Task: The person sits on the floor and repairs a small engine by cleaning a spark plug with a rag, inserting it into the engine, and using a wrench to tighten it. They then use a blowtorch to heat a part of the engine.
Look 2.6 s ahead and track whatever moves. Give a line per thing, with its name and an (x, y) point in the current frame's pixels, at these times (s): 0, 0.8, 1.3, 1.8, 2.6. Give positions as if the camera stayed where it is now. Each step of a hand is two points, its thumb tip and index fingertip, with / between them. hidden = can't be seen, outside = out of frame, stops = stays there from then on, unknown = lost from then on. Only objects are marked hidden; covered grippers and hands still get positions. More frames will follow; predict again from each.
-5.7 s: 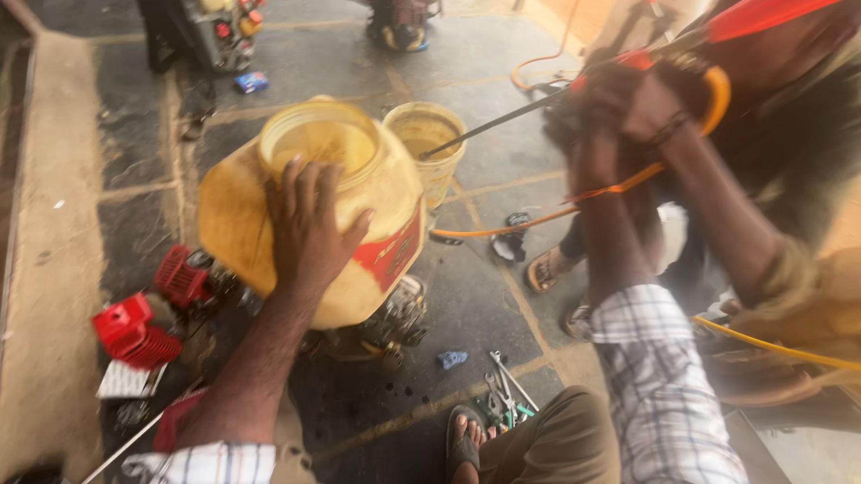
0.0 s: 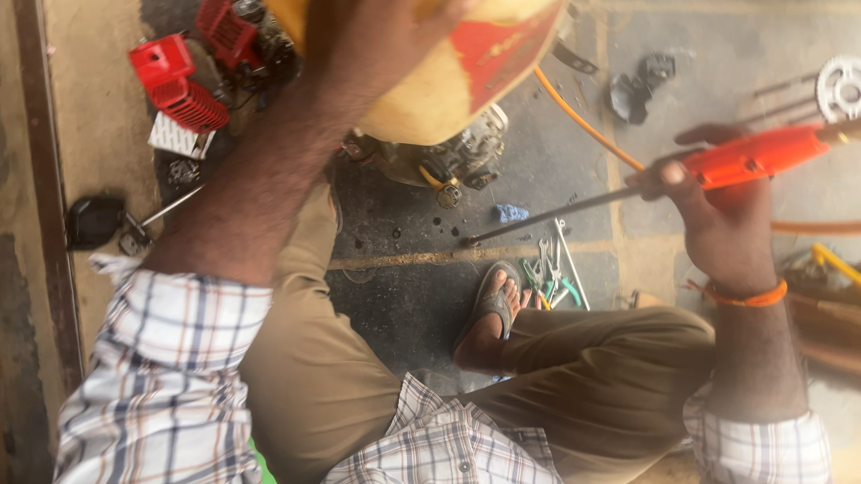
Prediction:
spray lance with orange grip and hose: (740, 160) (724, 169) (740, 171) (733, 169) (740, 176)
right hand: (667, 166)/(684, 145) (646, 184)/(668, 152) (662, 182)/(683, 149) (656, 181)/(678, 152) (671, 184)/(676, 162)

